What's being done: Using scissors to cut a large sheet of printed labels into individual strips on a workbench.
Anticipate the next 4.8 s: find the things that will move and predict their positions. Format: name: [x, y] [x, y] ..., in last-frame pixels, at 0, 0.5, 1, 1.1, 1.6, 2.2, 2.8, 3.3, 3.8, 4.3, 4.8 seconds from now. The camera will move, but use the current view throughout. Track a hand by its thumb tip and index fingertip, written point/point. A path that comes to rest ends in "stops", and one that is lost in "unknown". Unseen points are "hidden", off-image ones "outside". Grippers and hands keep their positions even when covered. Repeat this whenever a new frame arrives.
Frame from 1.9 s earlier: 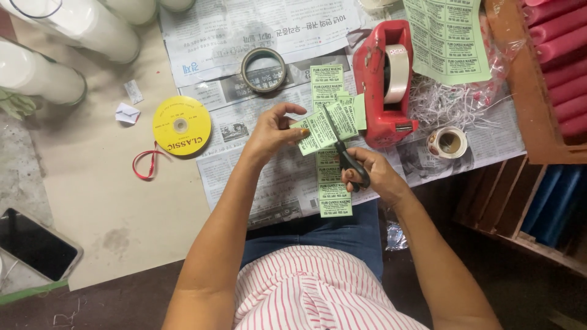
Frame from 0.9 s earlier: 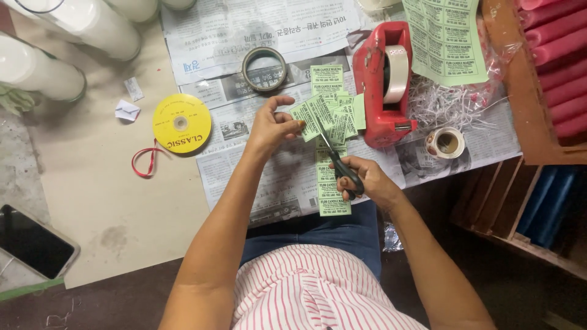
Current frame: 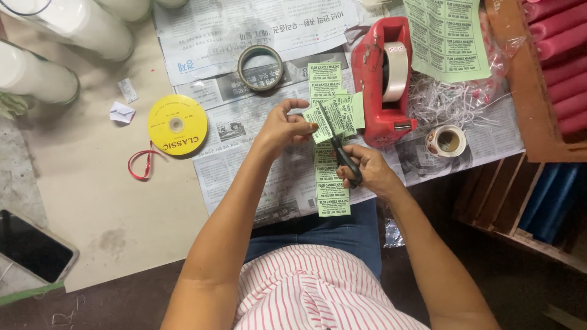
black-handled scissors: [337, 145] [349, 150] [344, 145] [346, 145] [350, 145] [344, 158] [342, 152] [343, 144] [338, 157] [335, 152] [343, 148]
short green label strip: [320, 121] [338, 116] [338, 116] [338, 116] hidden hidden hidden hidden hidden hidden hidden
long green label strip: [328, 154] [328, 154] [334, 144] [332, 142] [293, 110] [280, 129] [282, 139] [287, 142] [285, 138] [290, 140] [291, 142]
left hand: [315, 129]/[307, 106] [302, 88]/[296, 83] [321, 110]/[320, 108] [320, 107]/[319, 106] [284, 83]/[287, 83] [282, 106]/[281, 109] [289, 116]/[288, 120] [296, 121]/[295, 124] [297, 110]/[294, 113] [302, 114]/[301, 116] [301, 123]/[296, 123]
right hand: [334, 172]/[334, 155] [340, 177]/[344, 158] [338, 165]/[340, 162] [338, 165]/[341, 160] [341, 165]/[343, 158] [346, 186]/[342, 172] [343, 182]/[340, 164] [343, 174]/[341, 156] [342, 185]/[335, 171] [338, 183]/[333, 166] [341, 175]/[339, 161]

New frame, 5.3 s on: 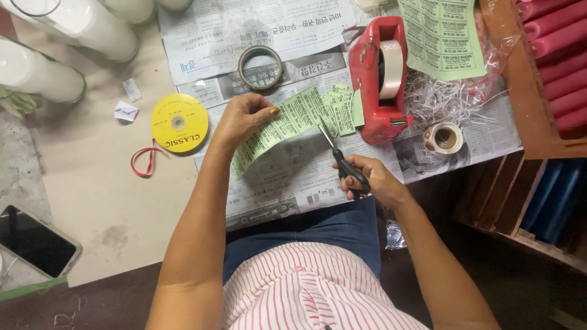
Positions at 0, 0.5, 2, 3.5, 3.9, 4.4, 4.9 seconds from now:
long green label strip: [276, 128] [284, 133] [284, 137] [286, 134] [293, 142] [283, 120] [294, 124]
left hand: [279, 114]/[277, 113] [287, 117]/[285, 118] [298, 113]/[295, 114] [291, 125]/[289, 116] [302, 131]/[300, 116] [273, 127]/[269, 100] [283, 129]/[280, 105]

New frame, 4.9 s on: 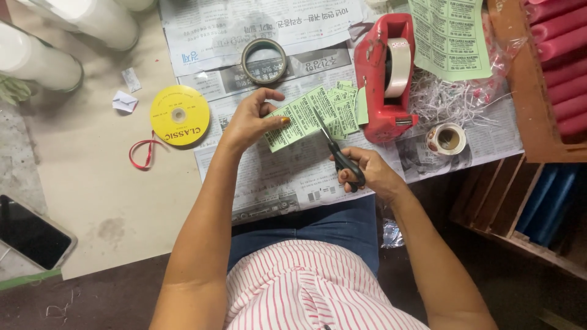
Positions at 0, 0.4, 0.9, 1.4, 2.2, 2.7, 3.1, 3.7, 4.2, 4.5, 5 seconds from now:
black-handled scissors: [334, 148] [336, 144] [344, 147] [329, 151] [341, 138] [331, 150] [330, 147] [347, 137] [346, 141] [346, 144] [352, 143]
long green label strip: [298, 119] [302, 129] [293, 119] [300, 121] [314, 122] [308, 110] [310, 110] [330, 113] [332, 113] [332, 113] hidden
large green label sheet: [449, 26] [449, 26] [449, 26] [449, 26] [449, 26] [449, 26] [449, 26] [449, 26] [449, 26] outside [272, 74]
left hand: [287, 124]/[284, 100] [295, 132]/[294, 106] [290, 120]/[284, 95] [295, 122]/[291, 96] [303, 130]/[297, 104] [298, 120]/[288, 95] [300, 120]/[291, 96] [323, 120]/[316, 100] outside outside [265, 116]/[256, 112]
right hand: [336, 174]/[332, 161] [339, 172]/[333, 157] [345, 173]/[342, 162] [332, 180]/[328, 165] [338, 163]/[338, 150] [331, 177]/[328, 163] [331, 175]/[328, 158] [342, 166]/[343, 152] [343, 167]/[342, 154] [345, 166]/[343, 157] [346, 169]/[347, 156]

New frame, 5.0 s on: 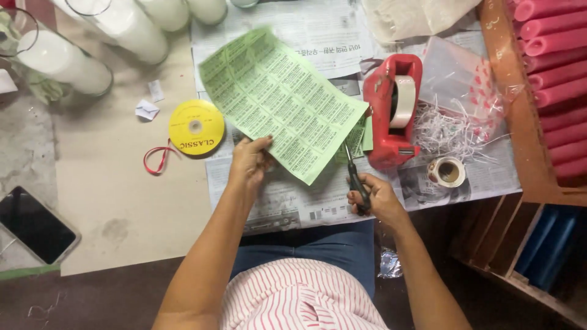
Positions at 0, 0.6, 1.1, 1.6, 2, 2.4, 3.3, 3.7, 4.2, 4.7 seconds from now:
black-handled scissors: [352, 170] [344, 193] [328, 187] [327, 178] [328, 177] [326, 178] [327, 169] [323, 167] [321, 173] [314, 177]
large green label sheet: [280, 103] [220, 105] [209, 116] [209, 117] [210, 118] [207, 120] [221, 136] [223, 141] [223, 162] [217, 179]
left hand: [271, 141]/[263, 136] [268, 149]/[264, 152] [278, 160]/[283, 156] [277, 155]/[282, 153] [279, 156]/[283, 155] [277, 156]/[281, 154] [283, 181]/[285, 175] [280, 195]/[282, 187] [276, 219]/[280, 210] [270, 231]/[270, 224]
right hand: [346, 195]/[348, 182] [341, 223]/[342, 208] [326, 217]/[323, 201] [327, 206]/[322, 191] [327, 205]/[323, 191] [322, 207]/[322, 194] [320, 192]/[319, 185] [320, 188]/[317, 186] [316, 191]/[314, 192] [309, 196]/[310, 195]

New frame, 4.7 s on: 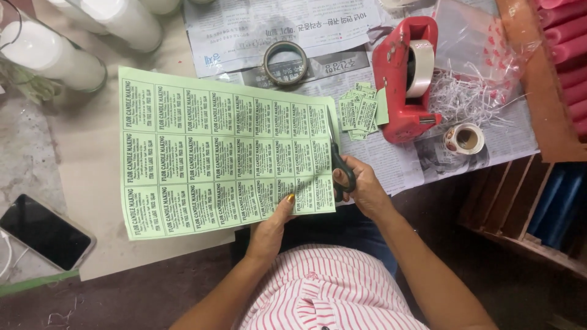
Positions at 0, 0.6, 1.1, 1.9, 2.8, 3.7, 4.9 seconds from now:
black-handled scissors: [335, 149] [330, 147] [331, 146] [360, 184] [359, 167] [357, 165] [344, 174]
large green label sheet: [231, 157] [232, 164] [240, 127] [234, 83] [252, 90] [266, 120] [266, 157]
left hand: [290, 209]/[288, 202] [286, 221]/[278, 213] [229, 158]/[226, 159] [209, 132]/[208, 126] [229, 125]/[228, 121] [242, 144]/[241, 140] [242, 181]/[244, 177]
right hand: [331, 169]/[331, 169] [322, 164]/[323, 165] [323, 165]/[326, 165] [374, 219]/[354, 198] [364, 204]/[353, 178] [355, 203]/[350, 178] [340, 207]/[334, 187]

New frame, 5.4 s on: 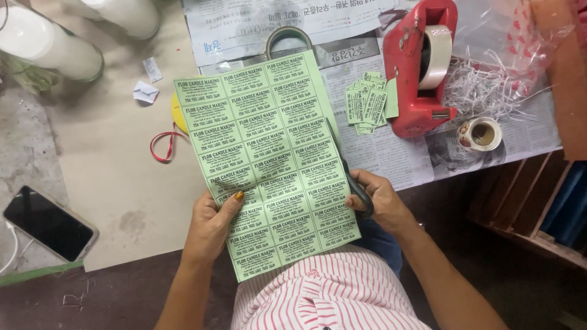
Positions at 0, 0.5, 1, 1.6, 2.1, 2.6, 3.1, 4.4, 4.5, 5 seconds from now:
black-handled scissors: [345, 167] [335, 154] [324, 143] [315, 133] [317, 128] [372, 161] [397, 179] [313, 183] [312, 182] [343, 181]
large green label sheet: [268, 161] [265, 168] [261, 172] [260, 177] [256, 180] [251, 160] [251, 160] [247, 164] [248, 166] [232, 150]
thin green paper offcut: [328, 126] [328, 126] [328, 126] [328, 126] [328, 126] [328, 126] [323, 144] hidden hidden hidden
long thin green paper offcut: hidden hidden hidden [320, 164] [320, 164] [320, 164] [315, 147] hidden hidden hidden
left hand: [241, 187]/[243, 185] [235, 194]/[239, 191] [229, 200]/[233, 194] [229, 202]/[232, 198] [222, 199]/[224, 196] [218, 165]/[190, 143] [317, 175]/[330, 175] [219, 172]/[199, 165] [219, 175]/[206, 170] [177, 159]/[182, 159]
right hand: [337, 196]/[334, 179] [331, 185]/[330, 174] [321, 171]/[319, 165] [313, 157]/[313, 157] [310, 151]/[312, 148] [363, 191]/[363, 176] [386, 211]/[387, 189] [315, 212]/[312, 197] [312, 209]/[311, 195] [345, 215]/[339, 189]

